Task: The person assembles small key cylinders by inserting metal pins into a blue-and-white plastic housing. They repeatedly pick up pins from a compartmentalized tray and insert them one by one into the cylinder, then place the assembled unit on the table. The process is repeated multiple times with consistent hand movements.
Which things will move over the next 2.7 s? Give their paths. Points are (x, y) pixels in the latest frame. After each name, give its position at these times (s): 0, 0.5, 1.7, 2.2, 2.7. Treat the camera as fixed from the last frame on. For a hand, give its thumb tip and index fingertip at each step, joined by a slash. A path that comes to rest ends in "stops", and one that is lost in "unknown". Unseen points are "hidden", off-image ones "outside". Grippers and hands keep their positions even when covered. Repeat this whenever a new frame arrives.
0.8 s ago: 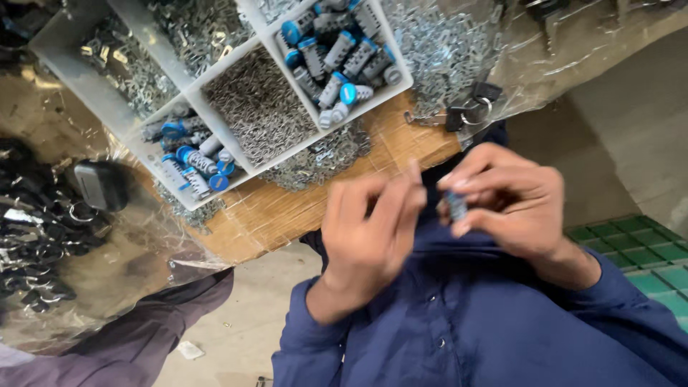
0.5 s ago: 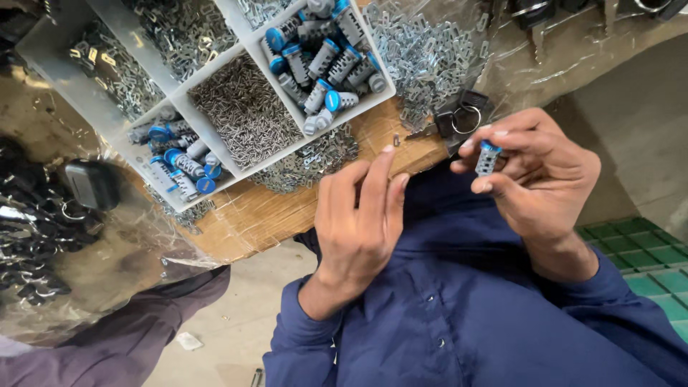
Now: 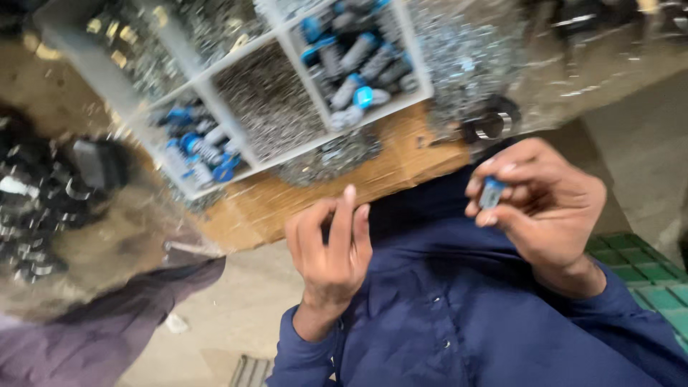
blue-capped grey key cylinder: (490, 193) (421, 236) (415, 225) (420, 259) (439, 216)
left hand: (369, 204)/(363, 185) (388, 194)/(375, 161) (399, 237)/(392, 233) (417, 250)/(412, 232) (392, 215)/(396, 206)
right hand: (480, 207)/(498, 174) (423, 250)/(419, 226) (421, 238)/(416, 208) (426, 263)/(418, 237) (441, 233)/(441, 203)

